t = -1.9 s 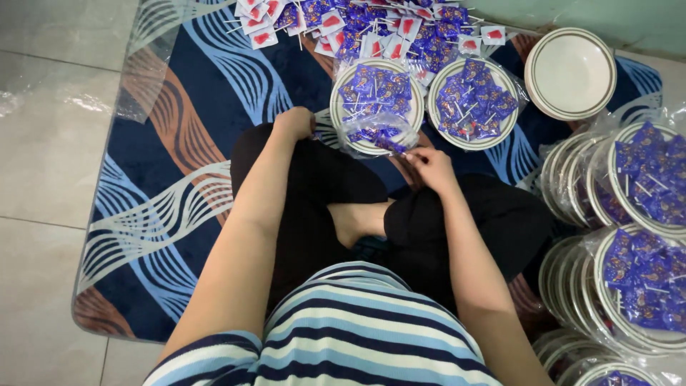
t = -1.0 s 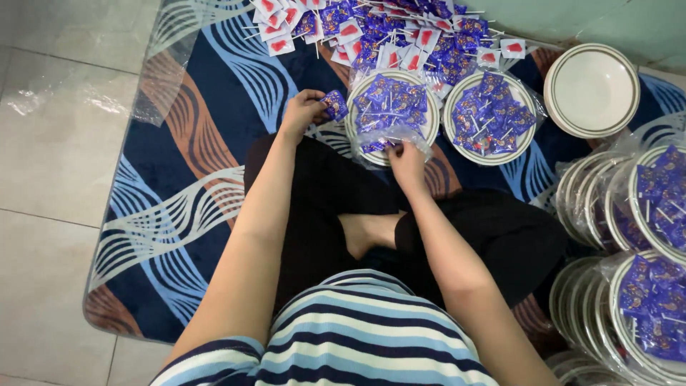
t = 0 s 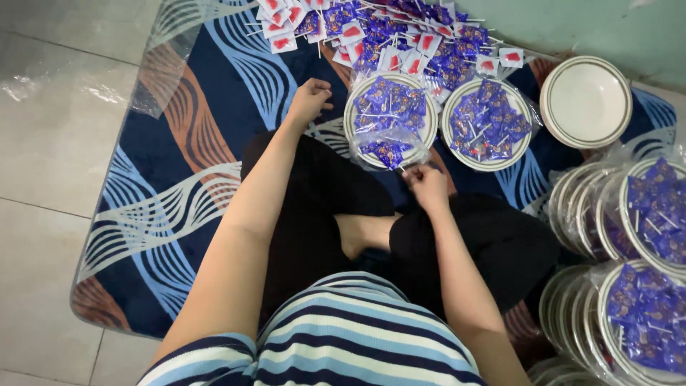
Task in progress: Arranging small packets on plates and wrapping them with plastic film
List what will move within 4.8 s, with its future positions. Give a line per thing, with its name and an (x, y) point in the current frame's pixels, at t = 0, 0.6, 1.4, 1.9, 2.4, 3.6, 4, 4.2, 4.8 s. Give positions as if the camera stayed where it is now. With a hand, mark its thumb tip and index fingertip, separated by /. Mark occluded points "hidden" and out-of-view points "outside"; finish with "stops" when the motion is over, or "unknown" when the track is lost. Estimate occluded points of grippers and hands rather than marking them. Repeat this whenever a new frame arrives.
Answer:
purple lollipop packet: hidden hidden (375, 64) (393, 153) (391, 148) hidden hidden hidden hidden
purple lollipop packet: hidden hidden hidden hidden hidden hidden (392, 104) (398, 130) (391, 150)
purple lollipop packet: hidden hidden hidden hidden hidden hidden (385, 92) (384, 112) (342, 94)
left hand: (331, 93)/(330, 87) (334, 46)/(328, 34) (351, 83)/(356, 84) (364, 134)/(368, 133) (343, 111)/(344, 107) (354, 57)/(357, 49) (364, 110)/(369, 96) (366, 123)/(370, 111) (332, 110)/(333, 105)
right hand: (405, 172)/(409, 173) (389, 143)/(399, 154) (402, 146)/(406, 152) (403, 161)/(405, 156) (396, 166)/(399, 148) (395, 158)/(394, 151) (405, 122)/(417, 109) (417, 123)/(410, 119) (386, 171)/(388, 151)

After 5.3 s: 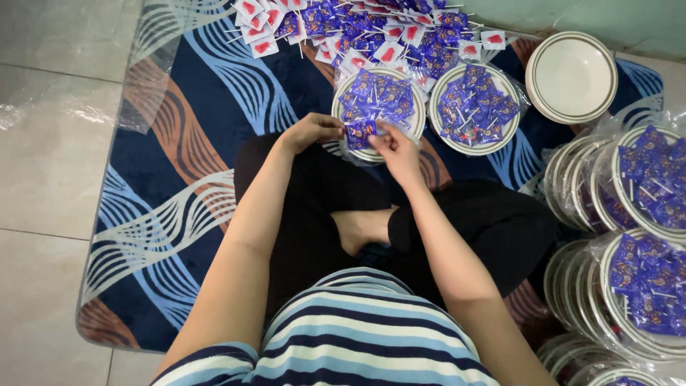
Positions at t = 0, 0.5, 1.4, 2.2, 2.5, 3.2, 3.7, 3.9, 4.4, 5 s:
purple lollipop packet: (360, 133) (397, 147) (386, 139) hidden hidden hidden hidden hidden hidden hidden
purple lollipop packet: hidden hidden hidden (397, 51) (385, 136) (379, 139) hidden hidden hidden hidden
purple lollipop packet: hidden hidden hidden hidden hidden hidden hidden hidden (387, 41) (377, 139)
left hand: (345, 133)/(346, 128) (323, 104)/(323, 98) (393, 13)/(399, 4) (374, 71)/(374, 80) (353, 138)/(354, 147) (335, 110)/(333, 106) (353, 43)/(352, 45) (363, 38)/(358, 43) (365, 52)/(363, 50) (352, 140)/(346, 121)
right hand: (368, 139)/(377, 124) (395, 153)/(402, 152) (382, 142)/(386, 140) (398, 141)/(399, 143) (391, 142)/(401, 124) (383, 150)/(379, 139) (429, 135)/(426, 131) (422, 135)/(419, 131) (422, 134)/(420, 132) (388, 151)/(388, 140)

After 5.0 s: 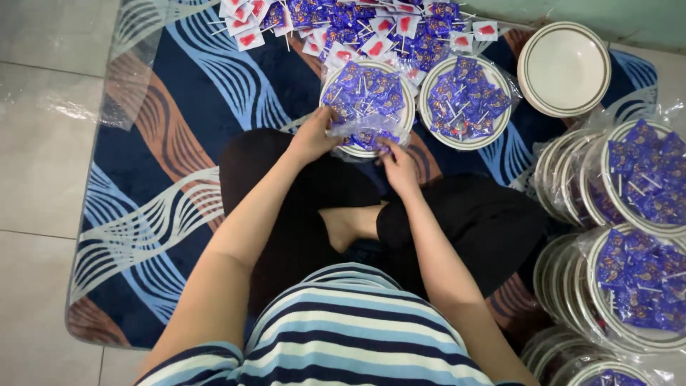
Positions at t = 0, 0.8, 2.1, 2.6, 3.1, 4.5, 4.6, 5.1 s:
cream plate filled with purple lollipops: (367, 107) (369, 110) (365, 112) (365, 112) (365, 112) (332, 62) (324, 55) (322, 57)
clear plastic bag: (367, 114) (369, 117) (368, 123) (369, 122) (369, 121) (342, 75) (339, 71) (343, 85)
left hand: (342, 140)/(335, 121) (343, 150)/(336, 137) (339, 145)/(339, 136) (340, 140)/(337, 133) (336, 138)/(333, 128) (293, 91)/(297, 94) (286, 87)/(290, 90) (275, 73)/(279, 74)
right hand: (379, 151)/(379, 140) (385, 155)/(392, 152) (394, 145)/(402, 139) (407, 141)/(415, 140) (424, 143)/(431, 142) (365, 125)/(378, 122) (371, 136)/(382, 134) (476, 133)/(478, 134)

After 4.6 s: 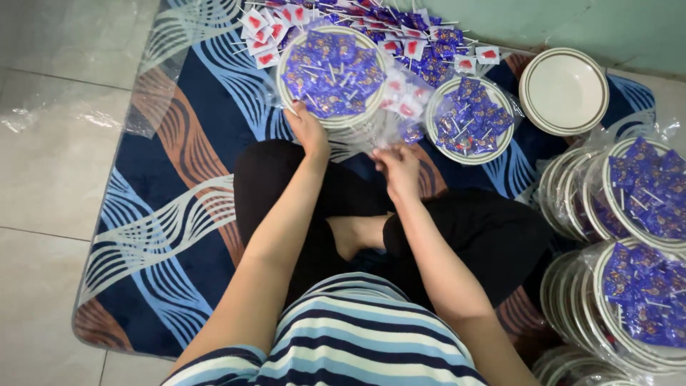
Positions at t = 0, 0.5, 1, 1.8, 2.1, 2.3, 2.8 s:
cream plate filled with purple lollipops: (332, 75) (330, 76) (372, 99) (461, 97) (469, 123) (461, 119) (452, 116)
clear plastic bag: (345, 90) (349, 103) (371, 112) (457, 101) (471, 123) (462, 118) (453, 117)
left hand: (295, 103)/(299, 107) (286, 89)/(290, 91) (327, 86)/(333, 83) (383, 126)/(392, 115) (431, 104)/(442, 89) (424, 96)/(428, 87) (415, 93)/(418, 83)
right hand: (374, 149)/(384, 148) (473, 147)/(475, 148) (461, 107)/(427, 126) (514, 103)/(512, 100) (523, 124)/(523, 118) (512, 122)/(510, 117) (507, 119)/(511, 124)

